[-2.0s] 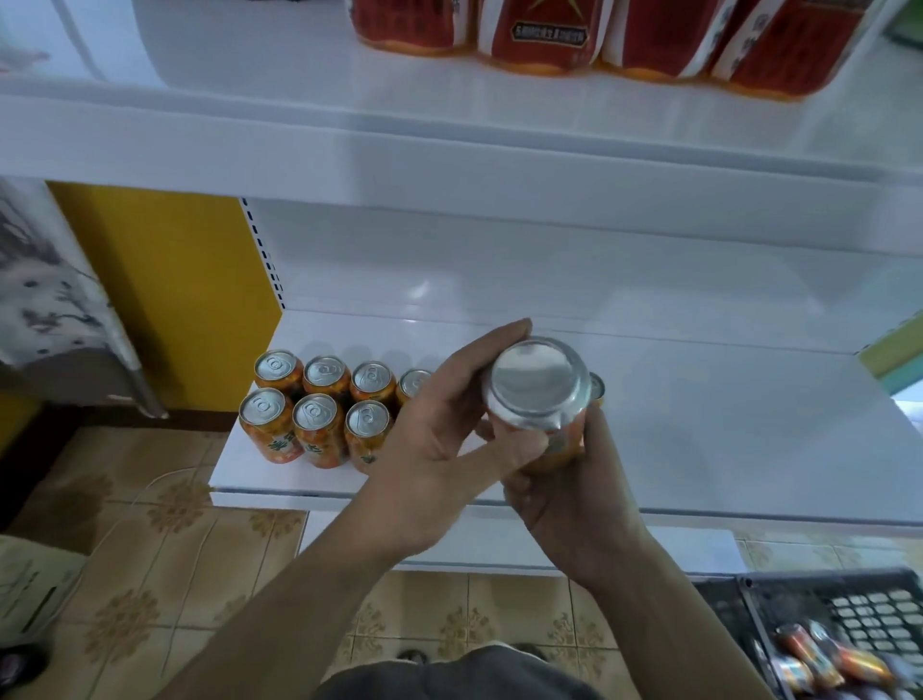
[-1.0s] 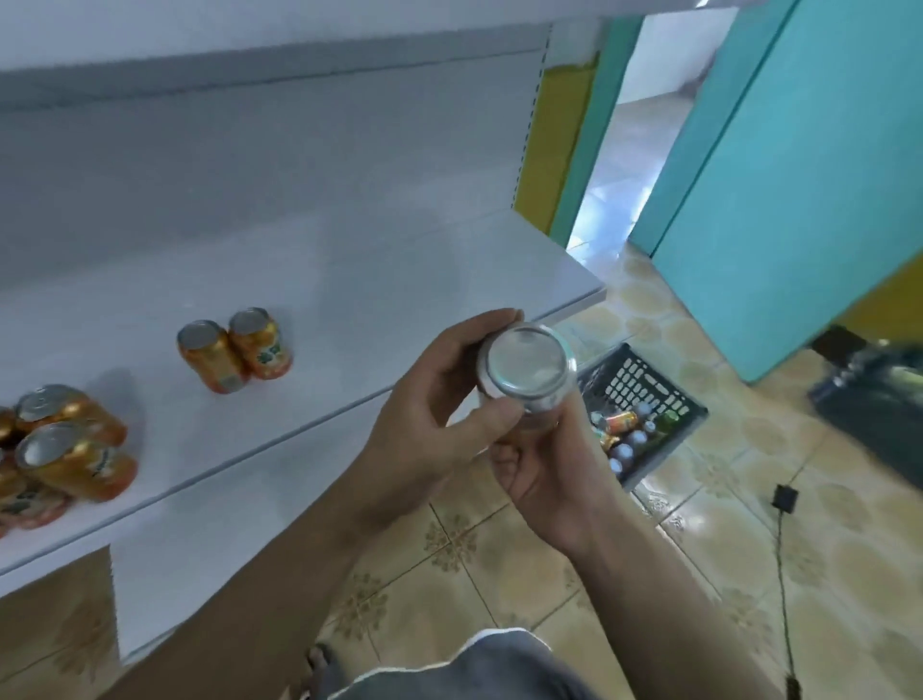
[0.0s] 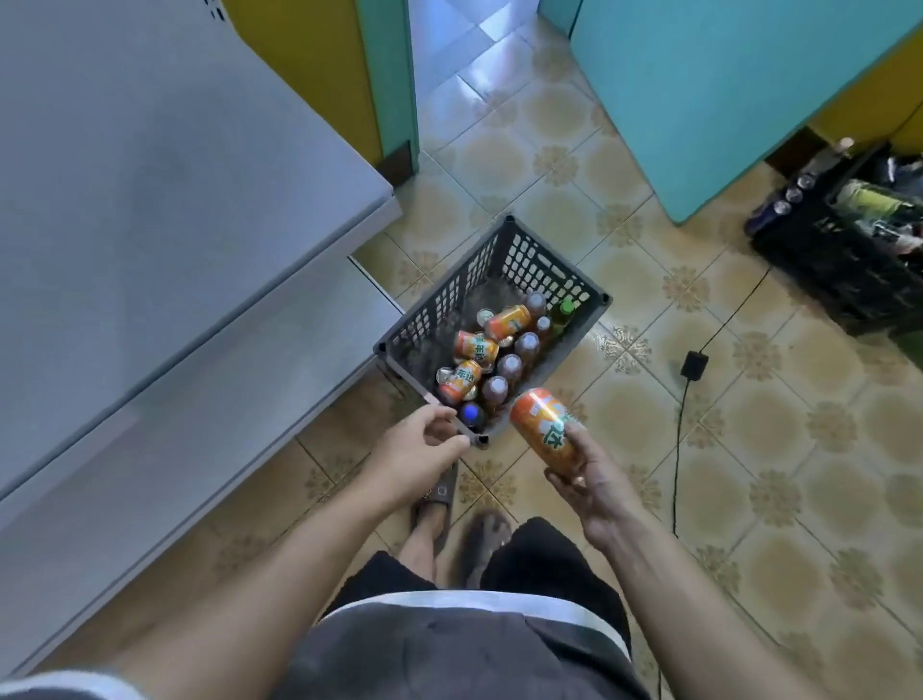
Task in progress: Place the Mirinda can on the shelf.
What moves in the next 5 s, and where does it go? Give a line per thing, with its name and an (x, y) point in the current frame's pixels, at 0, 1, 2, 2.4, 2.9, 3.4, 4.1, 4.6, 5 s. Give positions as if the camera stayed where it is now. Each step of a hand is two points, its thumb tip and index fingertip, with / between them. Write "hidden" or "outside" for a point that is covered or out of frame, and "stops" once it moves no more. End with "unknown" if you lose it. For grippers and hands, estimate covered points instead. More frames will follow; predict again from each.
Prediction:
orange Mirinda can: (548, 430) (493, 389) hidden hidden hidden hidden hidden outside outside
left hand: (468, 435)/(459, 409) (480, 387)/(471, 384) outside outside outside outside unknown
right hand: (559, 424)/(568, 440) (496, 394)/(487, 372) (218, 595)/(201, 533) outside outside outside unknown

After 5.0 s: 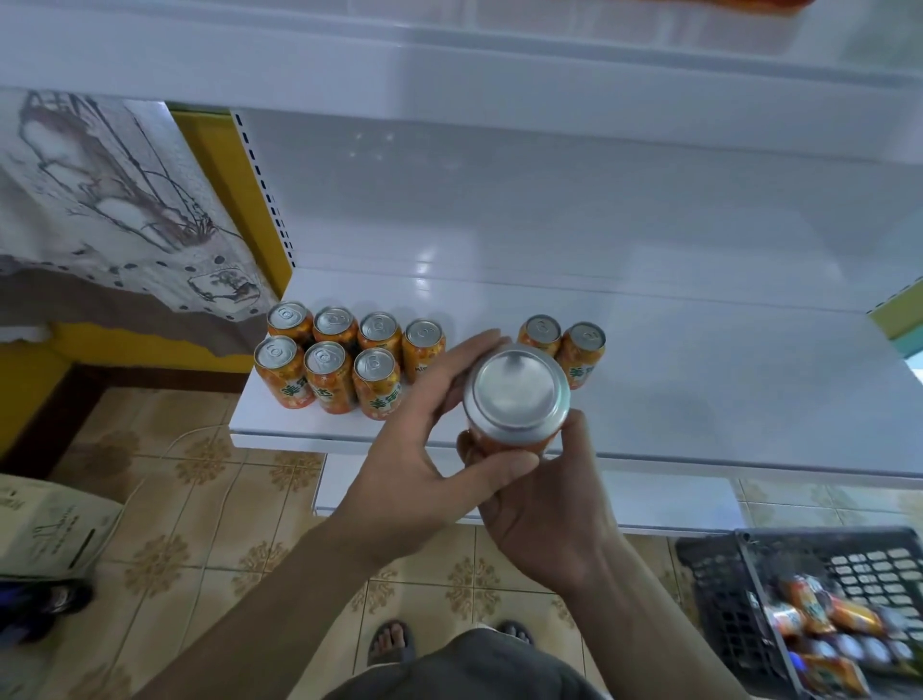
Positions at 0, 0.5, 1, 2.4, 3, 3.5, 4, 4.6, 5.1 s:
orange Mirinda can: (515, 400) (516, 398) (490, 387) (557, 391) (632, 371) (628, 366) stops
orange Mirinda can: (423, 346) (423, 346) (423, 346) (423, 346) (423, 346) (423, 346) (421, 349) (448, 333) (518, 340)
left hand: (525, 453)/(494, 338) (525, 451)/(496, 339) (459, 365)/(451, 320) (548, 422)/(544, 338) (553, 384)/(538, 375) (499, 388)/(483, 376) (379, 378)/(375, 377) (444, 374)/(427, 297) (487, 378)/(465, 282)
right hand: (531, 398)/(472, 415) (544, 393)/(477, 402) (529, 392)/(527, 349) (592, 373)/(546, 416) (625, 376)/(639, 344) (566, 319)/(568, 283) (399, 361)/(427, 319) (395, 358)/(430, 268) (542, 314)/(539, 303)

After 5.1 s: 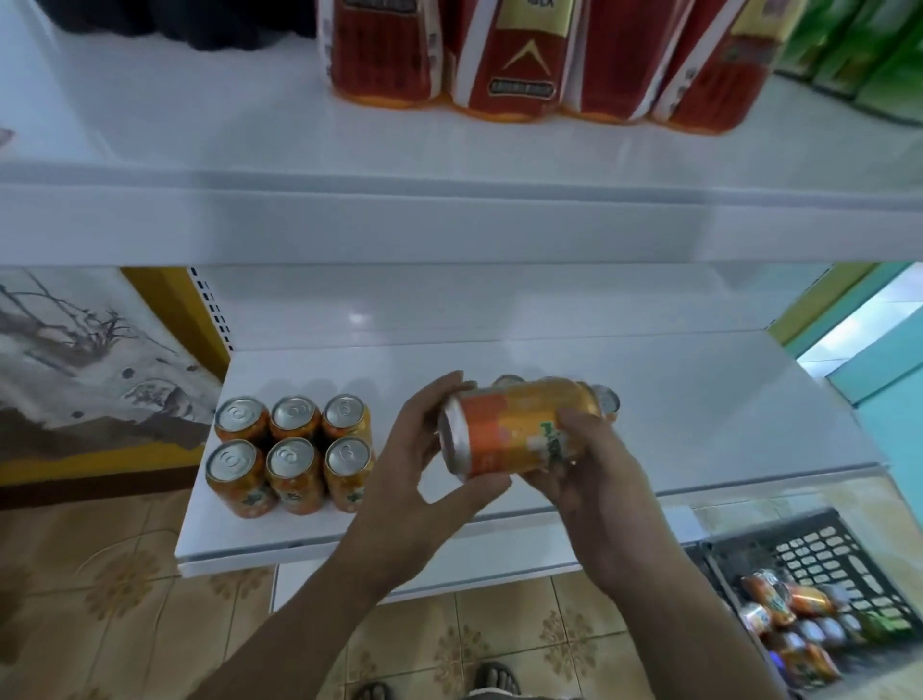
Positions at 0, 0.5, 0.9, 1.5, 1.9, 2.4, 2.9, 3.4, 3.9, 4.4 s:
orange Mirinda can: (519, 427) (560, 423) (545, 431) (509, 418) (503, 423) (517, 397) (489, 436) (462, 391) (456, 416) (464, 396)
left hand: (506, 480)/(465, 380) (566, 473)/(527, 353) (558, 477)/(530, 355) (484, 397)/(486, 385) (480, 400)/(481, 383) (516, 428)/(489, 365) (477, 462)/(457, 403) (435, 449)/(420, 412) (396, 466)/(382, 448) (310, 516)/(304, 492)
right hand: (551, 407)/(533, 387) (558, 411)/(506, 417) (552, 417)/(499, 426) (531, 438)/(550, 373) (520, 430)/(539, 373) (556, 391)/(498, 419) (527, 420)/(501, 440) (458, 404)/(460, 365) (466, 401)/(461, 373) (321, 510)/(344, 459)

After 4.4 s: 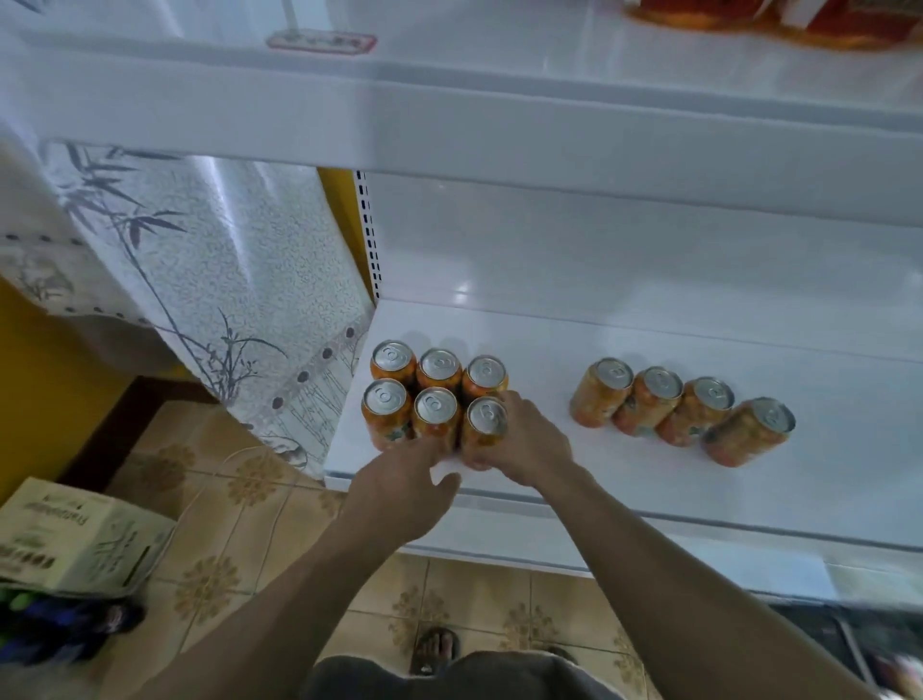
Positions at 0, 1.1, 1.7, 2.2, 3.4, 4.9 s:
orange Mirinda can: (483, 430) (703, 400) (744, 418) (696, 383) (676, 388) (555, 391)
left hand: (458, 465)/(451, 440) (692, 458)/(665, 332) (752, 478)/(736, 347) (737, 409)/(684, 313) (642, 372)/(617, 351) (486, 441)/(470, 417)
right hand: (461, 461)/(483, 418) (679, 426)/(752, 354) (702, 387)/(650, 385) (731, 388)/(703, 352) (683, 400)/(689, 371) (551, 394)/(552, 355)

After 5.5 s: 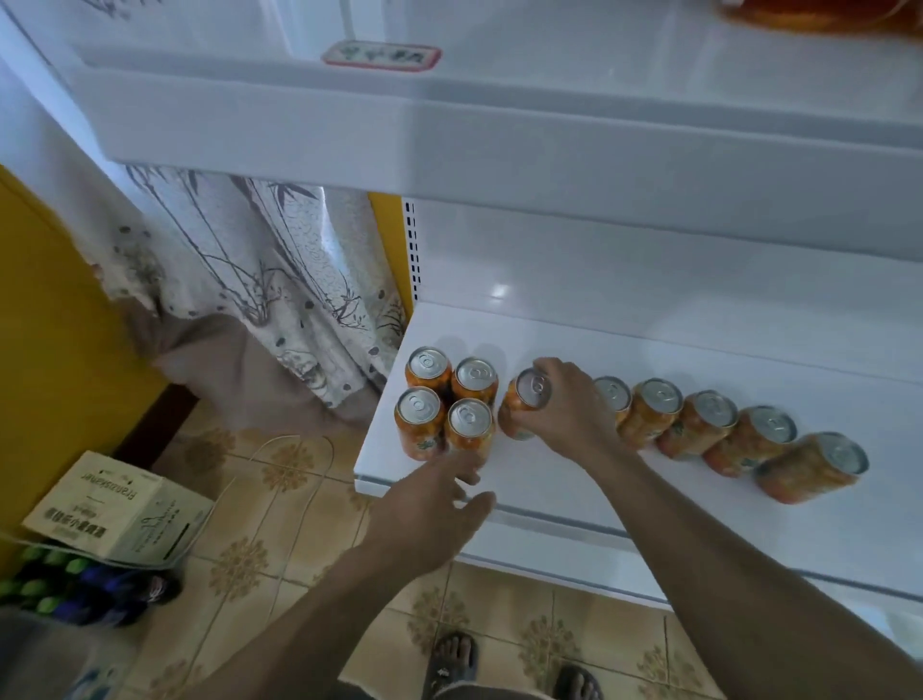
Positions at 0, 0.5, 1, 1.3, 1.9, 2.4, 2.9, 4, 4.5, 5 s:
orange Mirinda can: (524, 401) (633, 460) (723, 471) (733, 490) (699, 456) (690, 477) (681, 479) (557, 405) (543, 399) (552, 392)
left hand: (495, 486)/(485, 453) (628, 508)/(618, 395) (690, 560)/(655, 402) (752, 565)/(726, 393) (695, 440)/(631, 359) (660, 413)/(632, 381) (645, 438)/(633, 392) (525, 476)/(510, 450) (475, 471)/(467, 452) (442, 482)/(431, 462)
right hand: (508, 416)/(534, 364) (588, 503)/(650, 388) (790, 461)/(749, 401) (702, 446)/(644, 453) (741, 491)/(722, 419) (729, 481)/(724, 428) (734, 450)/(713, 418) (540, 420)/(563, 360) (539, 411)/(552, 373) (436, 447)/(480, 405)

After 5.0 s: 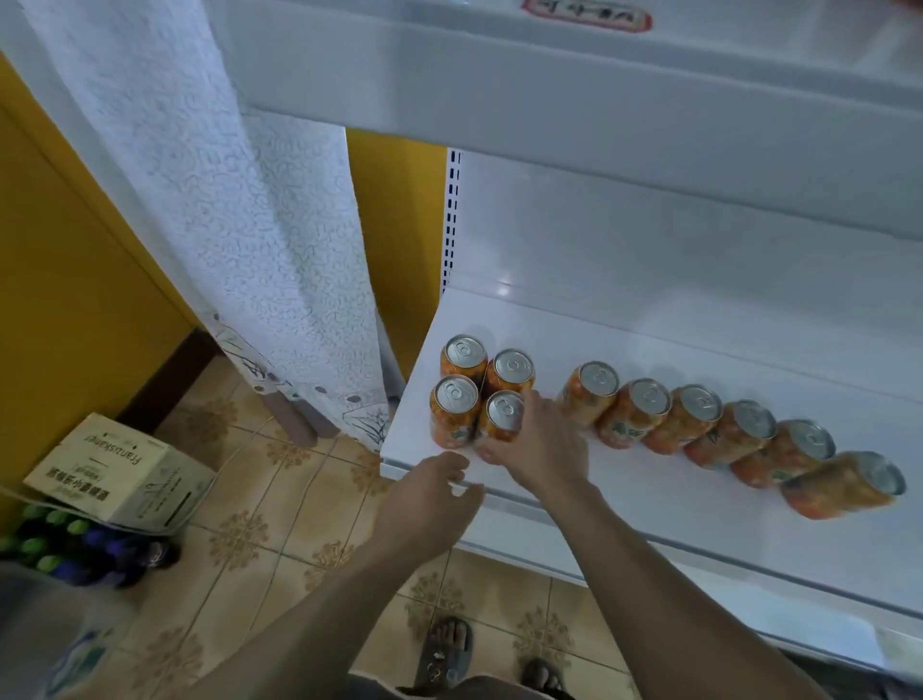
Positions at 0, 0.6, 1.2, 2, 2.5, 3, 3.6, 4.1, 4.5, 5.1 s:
orange Mirinda can: (499, 423) (660, 443) (822, 467) (828, 448) (837, 453) (776, 455) (702, 470) (580, 438) stops
left hand: (483, 475)/(469, 453) (637, 483)/(603, 379) (818, 529)/(758, 362) (731, 380)/(688, 362) (765, 435)/(733, 346) (695, 387)/(672, 368) (660, 492)/(644, 408) (523, 466)/(501, 431) (471, 462)/(456, 436) (445, 472)/(415, 415)
right hand: (474, 437)/(518, 398) (621, 489)/(675, 381) (807, 448)/(734, 437) (782, 480)/(818, 395) (813, 429)/(799, 401) (739, 474)/(769, 401) (732, 442)/(673, 464) (557, 435)/(607, 397) (513, 412)/(542, 377) (423, 425)/(465, 379)

